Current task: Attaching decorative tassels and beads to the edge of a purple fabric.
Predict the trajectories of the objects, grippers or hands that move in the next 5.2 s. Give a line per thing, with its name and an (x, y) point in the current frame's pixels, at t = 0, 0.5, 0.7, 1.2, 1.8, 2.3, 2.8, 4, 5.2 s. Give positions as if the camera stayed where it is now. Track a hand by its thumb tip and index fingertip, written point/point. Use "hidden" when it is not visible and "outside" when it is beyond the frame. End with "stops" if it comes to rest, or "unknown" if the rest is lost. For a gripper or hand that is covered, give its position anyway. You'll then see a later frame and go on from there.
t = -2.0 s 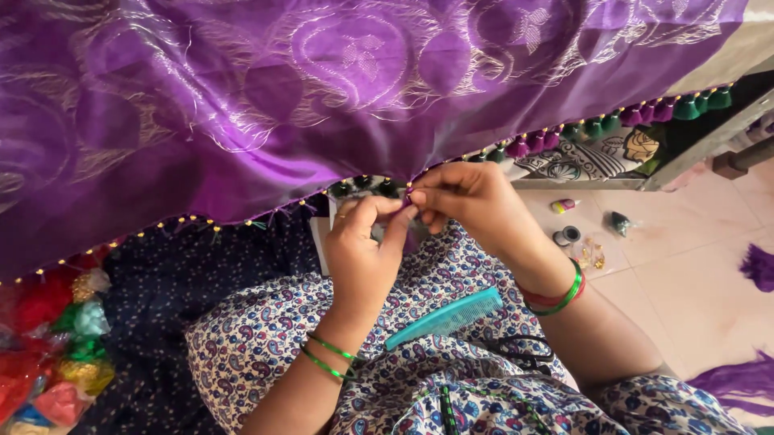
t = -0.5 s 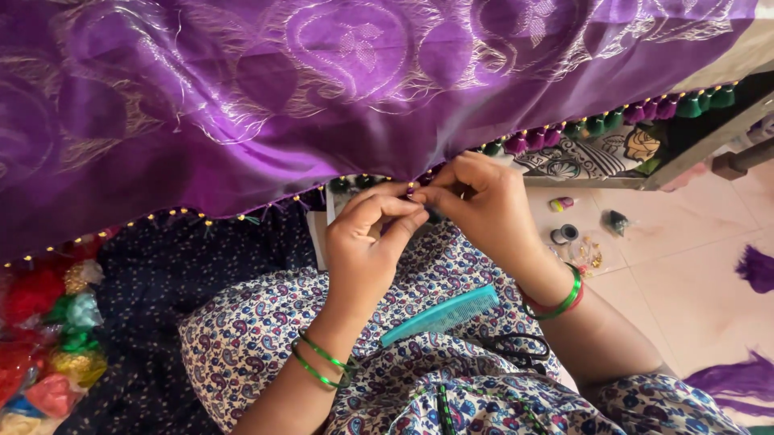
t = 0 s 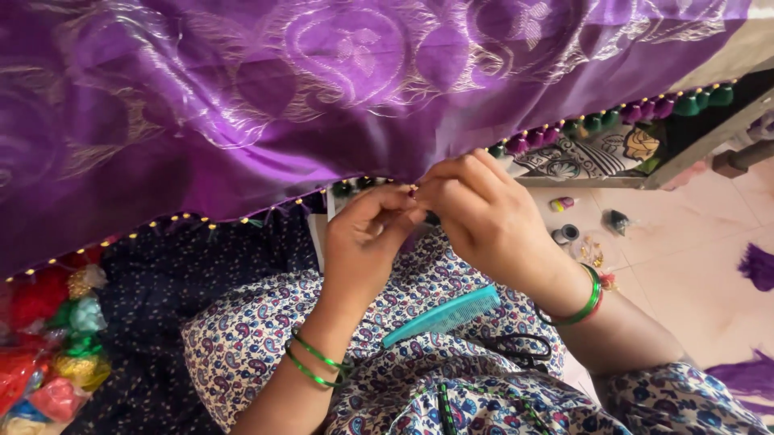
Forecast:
purple thread bundle with needle: (411, 236) (411, 223) (411, 216) (419, 209) (408, 228) (412, 219) (412, 229) (411, 216) (418, 227)
left hand: (417, 215)/(413, 202) (403, 208)/(402, 202) (409, 211)/(408, 209) (421, 224)/(418, 218) (404, 203)/(404, 201) (416, 182)/(390, 184) (415, 183)/(387, 181) (405, 191)/(397, 195) (417, 202)/(411, 197)
right hand: (442, 207)/(426, 197) (427, 211)/(405, 188) (427, 212)/(421, 196) (441, 183)/(444, 171) (441, 202)/(437, 196) (451, 196)/(443, 185) (461, 188)/(451, 175) (444, 195)/(430, 188) (436, 196)/(422, 171)

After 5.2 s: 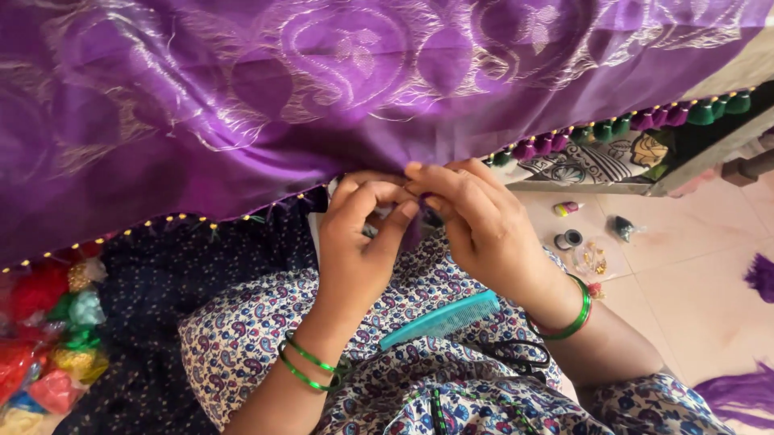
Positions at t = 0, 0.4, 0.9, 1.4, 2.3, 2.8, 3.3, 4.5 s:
black-handled scissors: (514, 355) (514, 355) (514, 355) (514, 355) (514, 355) (514, 355) (491, 360) (504, 260)
purple thread bundle with needle: (414, 230) (393, 240) (414, 232) (411, 236) (405, 223) (407, 224) (389, 189) (398, 221)
left hand: (414, 204)/(407, 200) (397, 206)/(391, 200) (412, 207)/(405, 202) (422, 214)/(413, 208) (388, 193)/(384, 200) (407, 218)/(403, 218) (392, 172)/(389, 172) (381, 194)/(378, 194)
right hand: (433, 199)/(418, 174) (412, 210)/(399, 198) (438, 199)/(434, 188) (445, 212)/(447, 189) (437, 199)/(445, 200) (436, 268)/(428, 264) (530, 392)/(510, 367) (535, 307)/(528, 293)

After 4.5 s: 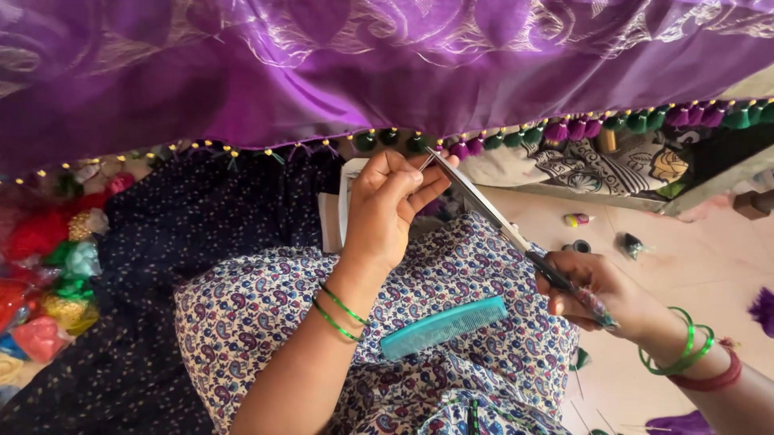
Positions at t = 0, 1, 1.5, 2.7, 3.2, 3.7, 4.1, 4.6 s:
black-handled scissors: (532, 256) (598, 231) (565, 195) (506, 357) (524, 353) (554, 347) stops
purple thread bundle with needle: (429, 203) (423, 182) (429, 201) (467, 242) (418, 262) (444, 225) (517, 214) (618, 256)
left hand: (415, 174)/(412, 173) (448, 144)/(446, 143) (439, 166)/(451, 169) (463, 242)/(473, 248) (423, 209)/(443, 217) (415, 191)/(394, 164) (406, 147)/(457, 159) (417, 140)/(468, 154)
right hand: (555, 309)/(546, 297) (601, 294)/(621, 263) (573, 259)/(600, 209) (531, 362)/(520, 338) (454, 292)/(434, 287) (479, 223)/(478, 222) (555, 208)/(554, 202) (656, 239)/(651, 235)

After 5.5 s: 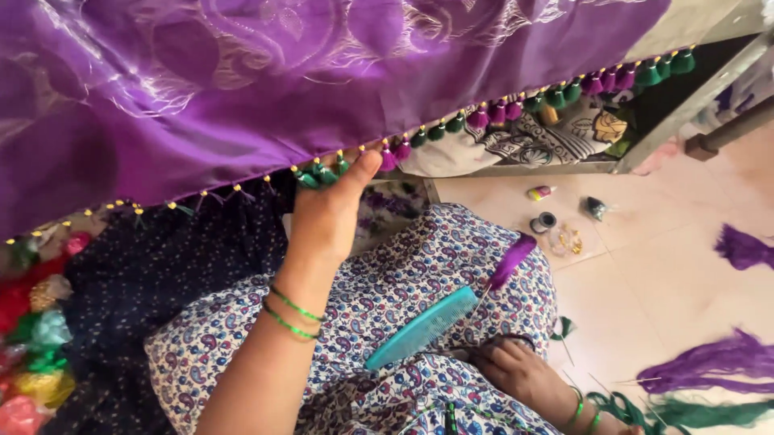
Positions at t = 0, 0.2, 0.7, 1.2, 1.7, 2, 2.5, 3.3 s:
black-handled scissors: (486, 352) (489, 361) (526, 333) (517, 212) (505, 204) (505, 204) (506, 208) (513, 251)
left hand: (372, 161)/(366, 143) (374, 148)/(373, 141) (356, 146)/(366, 148) (380, 170)/(377, 161) (381, 170)/(381, 164) (380, 169)/(378, 160) (381, 163)/(379, 159) (355, 143)/(366, 141)
right hand: (496, 375)/(478, 358) (518, 384)/(499, 360) (559, 341)/(546, 316) (587, 242)/(583, 206) (572, 233)/(574, 201) (574, 230)/(576, 204) (563, 238)/(571, 202) (569, 268)/(575, 238)

